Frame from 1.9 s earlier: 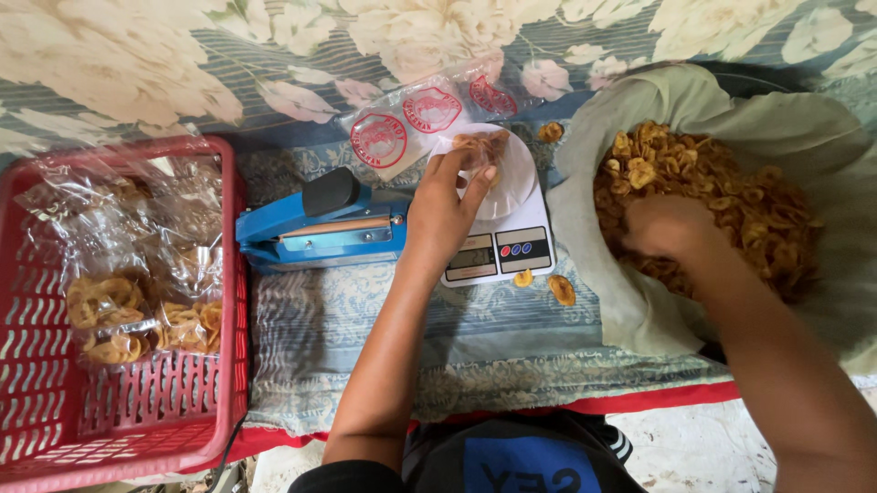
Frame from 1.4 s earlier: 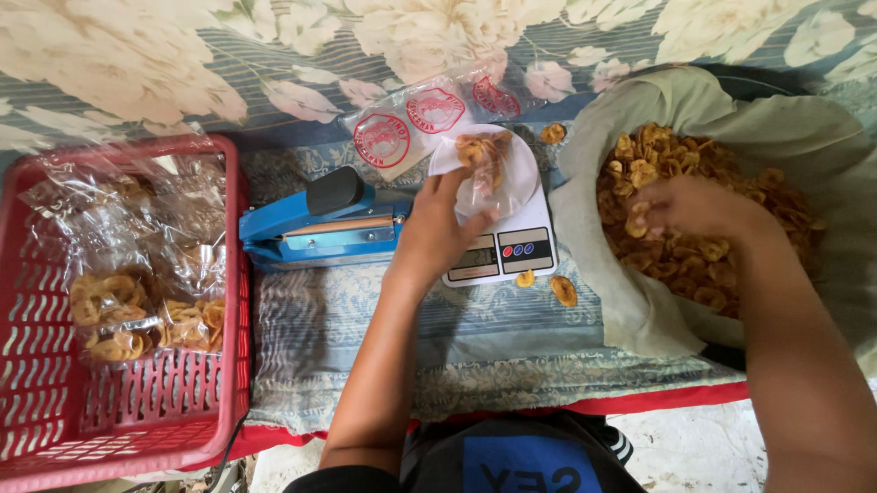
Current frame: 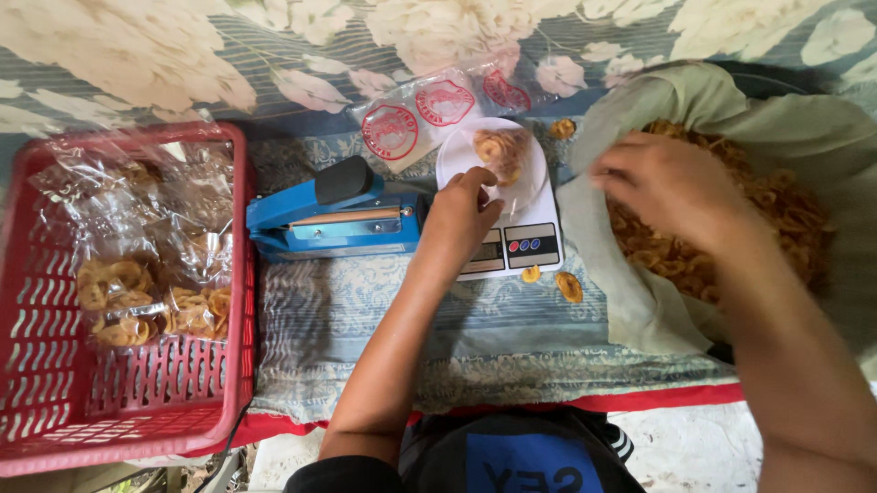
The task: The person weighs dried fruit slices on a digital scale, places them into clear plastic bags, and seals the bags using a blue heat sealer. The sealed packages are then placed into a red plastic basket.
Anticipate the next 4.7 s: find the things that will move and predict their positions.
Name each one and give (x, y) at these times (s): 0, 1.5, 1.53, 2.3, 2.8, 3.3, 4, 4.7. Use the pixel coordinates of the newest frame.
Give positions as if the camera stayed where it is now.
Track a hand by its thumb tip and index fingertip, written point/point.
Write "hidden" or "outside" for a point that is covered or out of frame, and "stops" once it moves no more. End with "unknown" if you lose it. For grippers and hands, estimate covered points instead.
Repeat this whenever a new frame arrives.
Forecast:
clear plastic bag of dried fruit slices: (502, 162) (497, 161) (497, 161) (507, 136) (516, 133) (512, 113) (485, 146) (489, 153)
left hand: (500, 203)/(491, 180) (500, 217)/(470, 166) (503, 221)/(471, 166) (472, 95)/(466, 97) (482, 95)/(476, 96) (501, 143)/(454, 85) (501, 176)/(488, 139) (492, 173)/(480, 132)
right hand: (600, 185)/(597, 179) (662, 195)/(648, 173) (659, 191)/(646, 168) (550, 123)/(552, 111) (562, 121)/(565, 113) (570, 64)/(569, 56) (524, 166)/(523, 148) (512, 173)/(513, 139)

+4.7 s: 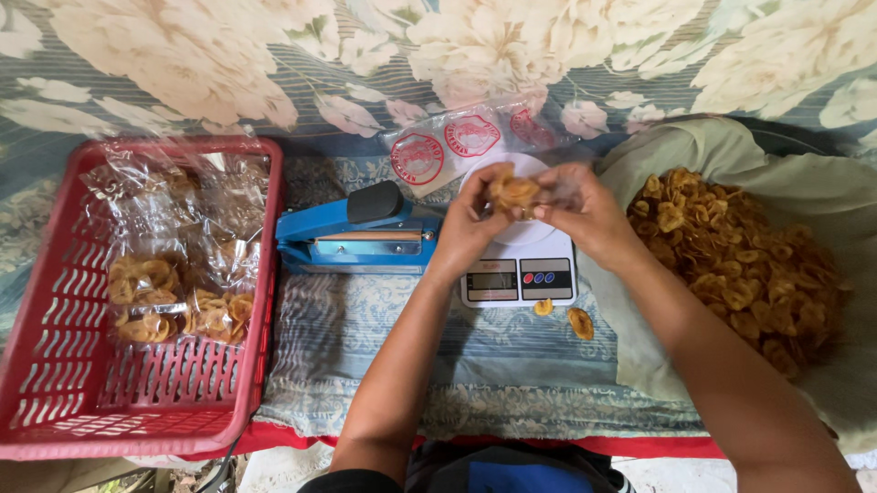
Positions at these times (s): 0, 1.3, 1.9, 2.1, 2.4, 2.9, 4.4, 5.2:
clear plastic bag of dried fruit slices: (517, 192) (526, 206) (551, 186) (565, 167) (527, 169) (508, 167) (547, 208) (532, 222)
left hand: (518, 211)/(509, 170) (505, 188)/(524, 179) (540, 202)/(525, 140) (542, 207)/(518, 141) (526, 186)/(500, 135) (505, 175)/(487, 133) (524, 187)/(534, 171) (517, 189)/(528, 181)
right hand: (538, 213)/(541, 180) (558, 204)/(558, 197) (595, 174)/(593, 165) (610, 160)/(612, 150) (571, 183)/(574, 173) (575, 184)/(580, 163) (581, 181)/(568, 177) (569, 185)/(565, 170)

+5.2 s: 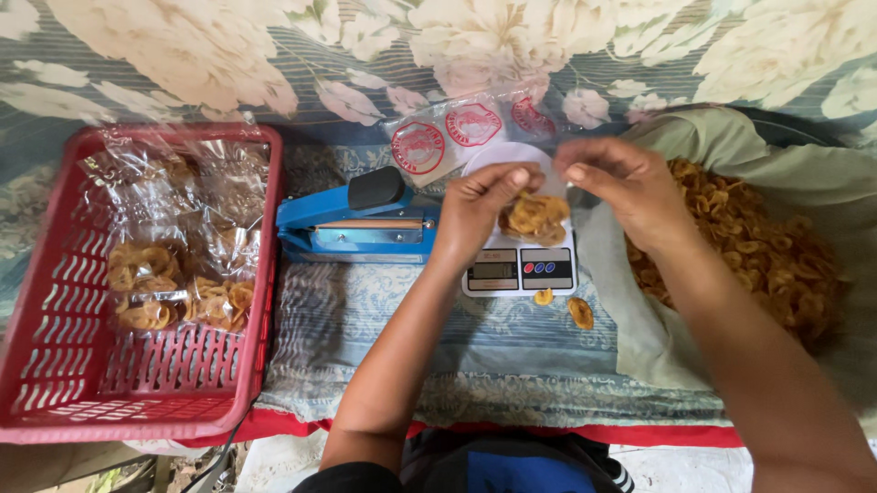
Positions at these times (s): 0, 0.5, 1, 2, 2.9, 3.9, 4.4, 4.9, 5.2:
clear plastic bag of dried fruit slices: (536, 208) (559, 183) (560, 178) (529, 209) (384, 227) (366, 233) (378, 233) stops
left hand: (521, 174)/(532, 166) (504, 192)/(508, 188) (492, 199)/(480, 174) (493, 171)/(515, 172) (366, 234)/(380, 237) (352, 232)/(367, 243) (357, 235)/(373, 241) stops
right hand: (574, 170)/(570, 155) (602, 140)/(599, 132) (592, 132)/(580, 127) (579, 181)/(570, 165) (403, 207)/(403, 200) (415, 249)/(384, 238) (443, 261)/(416, 244) (382, 264)/(382, 250) (299, 178)/(293, 152)

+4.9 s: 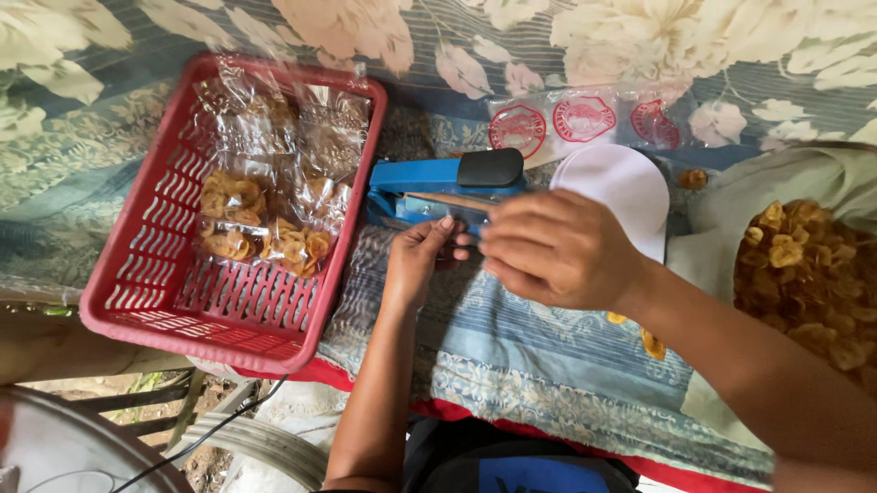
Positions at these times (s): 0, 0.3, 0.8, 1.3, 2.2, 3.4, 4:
right hand: (490, 260)/(493, 245) (426, 153)/(427, 125) (434, 168)/(446, 159) (440, 177)/(452, 170) (451, 182)/(449, 174) (453, 182)/(449, 157) (453, 189)/(450, 161)

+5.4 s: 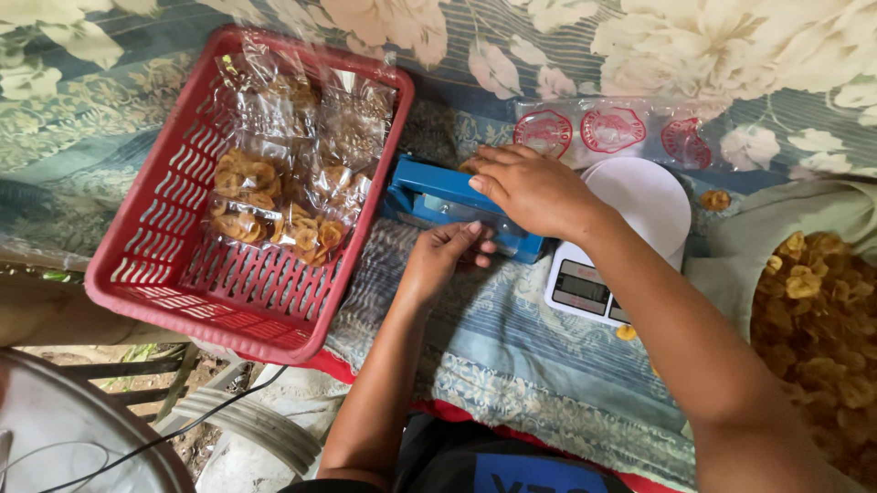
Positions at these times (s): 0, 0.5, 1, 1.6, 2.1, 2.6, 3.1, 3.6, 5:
right hand: (476, 184)/(471, 166) (469, 165)/(474, 151) (458, 155)/(466, 141) (471, 179)/(474, 167) (477, 184)/(473, 166) (477, 186)/(473, 164) (476, 189)/(473, 165) (475, 190)/(474, 163) (476, 181)/(477, 157)

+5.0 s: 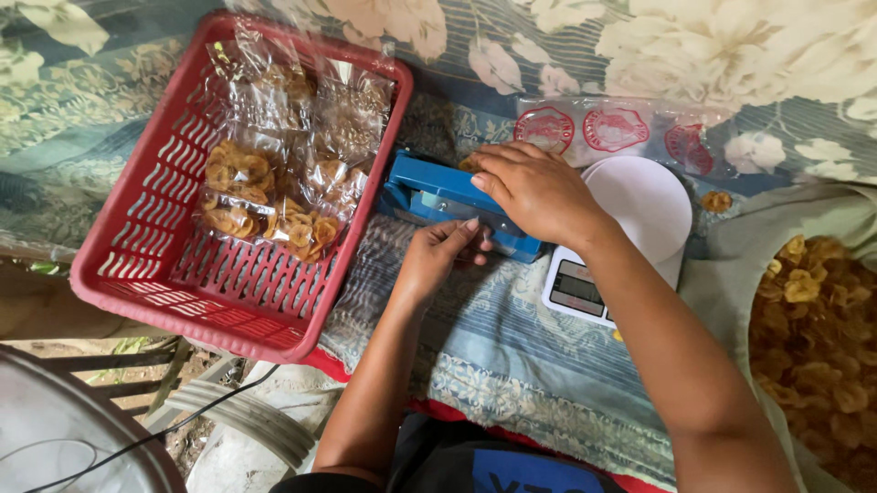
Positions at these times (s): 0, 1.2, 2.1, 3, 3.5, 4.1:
clear plastic bag of dried fruit slices: (482, 219) (499, 216) (655, 224) (622, 244) (619, 242) (515, 193)
left hand: (473, 224)/(486, 235) (494, 220)/(507, 223) (636, 219)/(637, 195) (616, 222)/(625, 212) (607, 223)/(614, 213) (495, 232)/(504, 230)
right hand: (479, 180)/(480, 155) (524, 228)/(520, 193) (719, 201)/(701, 192) (651, 241)/(639, 219) (670, 225)/(658, 205) (552, 136)/(545, 128)

